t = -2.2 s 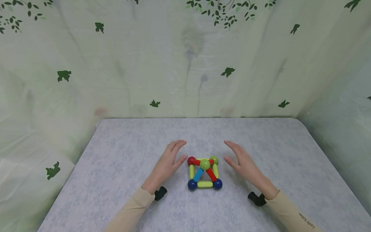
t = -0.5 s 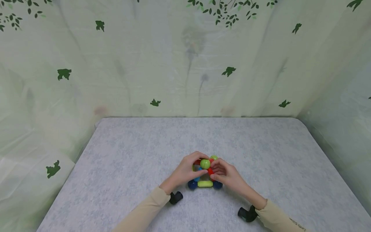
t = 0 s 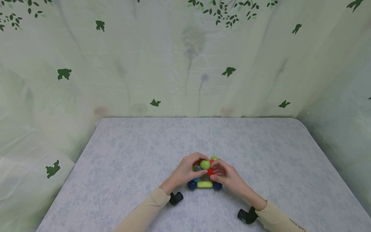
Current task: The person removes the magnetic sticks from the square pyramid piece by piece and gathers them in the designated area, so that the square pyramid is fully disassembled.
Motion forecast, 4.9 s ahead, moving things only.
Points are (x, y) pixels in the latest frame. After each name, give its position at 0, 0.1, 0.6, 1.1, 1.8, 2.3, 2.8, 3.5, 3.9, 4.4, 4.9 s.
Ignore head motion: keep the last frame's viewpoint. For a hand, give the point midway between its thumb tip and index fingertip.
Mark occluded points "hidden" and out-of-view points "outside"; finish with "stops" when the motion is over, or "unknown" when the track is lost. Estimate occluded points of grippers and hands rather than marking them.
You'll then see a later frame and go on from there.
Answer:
blue magnetic stick: (198, 177) (198, 177) (198, 177) (196, 175) (196, 176) (195, 178) (194, 168) stops
red magnetic stick: (210, 173) (211, 173) (211, 173) (211, 174) (211, 176) (210, 180) (204, 182) (192, 184) (191, 185) stops
red magnetic stick: (212, 162) (212, 162) (212, 162) (210, 163) (209, 165) (211, 168) (211, 171) (204, 182) (204, 184) stops
red magnetic stick: (197, 163) (197, 163) (197, 163) (194, 161) (194, 161) hidden hidden hidden (208, 168) (209, 168) (211, 171)
square frame of green magnetic sticks and balls: (205, 174) (204, 174) (205, 174) (205, 174) (204, 174) (205, 176) (204, 177) (199, 181) stops
right hand: (205, 172) (205, 172) (205, 172) (205, 172) (207, 168) (207, 165) (210, 171) (206, 183) (207, 168) (201, 168) (203, 171)

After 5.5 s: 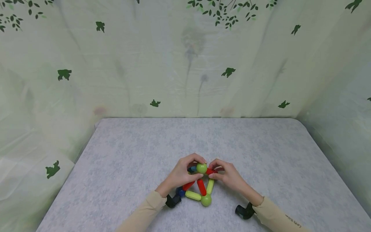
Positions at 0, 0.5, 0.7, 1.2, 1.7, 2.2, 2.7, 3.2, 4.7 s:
green magnetic ball: (202, 168) (201, 167) (201, 167) (196, 161) (192, 153) (191, 142) (190, 135) (194, 133) (198, 131)
left hand: (199, 170) (197, 169) (196, 167) (191, 162) (189, 152) (188, 142) (187, 136) (190, 133) (186, 133)

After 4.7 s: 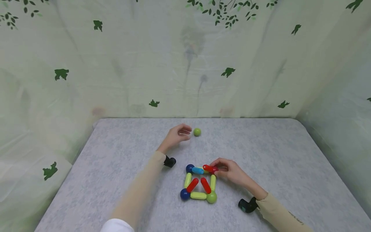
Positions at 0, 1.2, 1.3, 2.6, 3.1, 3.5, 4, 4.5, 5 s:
blue magnetic stick: (198, 170) (198, 170) (198, 170) (191, 163) (179, 151) (170, 145) (167, 140) stops
left hand: (185, 133) (191, 169) (191, 169) (186, 162) (174, 152) (166, 145) (162, 139) stops

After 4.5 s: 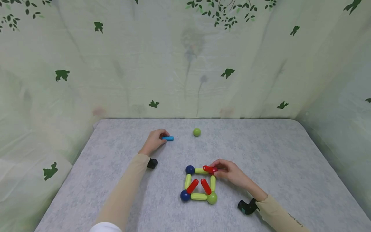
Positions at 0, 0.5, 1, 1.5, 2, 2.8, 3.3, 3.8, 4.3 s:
red magnetic stick: (192, 186) (192, 186) (192, 186) (192, 186) (192, 186) (190, 181) (181, 166) (169, 151) (168, 143)
left hand: (163, 138) (163, 138) (172, 154) (182, 180) (189, 187) (187, 181) (178, 166) (166, 151) (164, 142)

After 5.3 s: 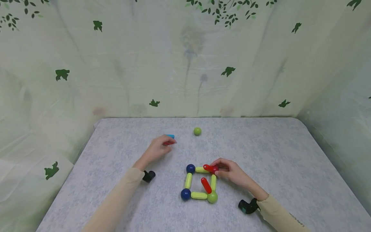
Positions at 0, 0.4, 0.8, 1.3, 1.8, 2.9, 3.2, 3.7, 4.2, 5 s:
red magnetic stick: (206, 186) (206, 186) (206, 186) (207, 187) (206, 189) (191, 175) (182, 166) (169, 150) (168, 146) (168, 145)
left hand: (169, 146) (184, 166) (197, 182) (205, 192) (205, 194) (191, 177) (181, 167) (168, 150) (165, 146) (166, 145)

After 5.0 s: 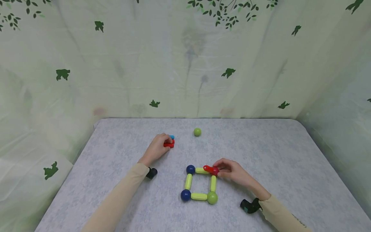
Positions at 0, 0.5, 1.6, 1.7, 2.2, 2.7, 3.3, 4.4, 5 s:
red magnetic stick: (209, 169) (209, 169) (208, 169) (207, 170) (200, 164) (180, 154) (168, 149) stops
left hand: (166, 146) (173, 147) (205, 171) (204, 171) (194, 165) (174, 155) (164, 149) (164, 149) (184, 169)

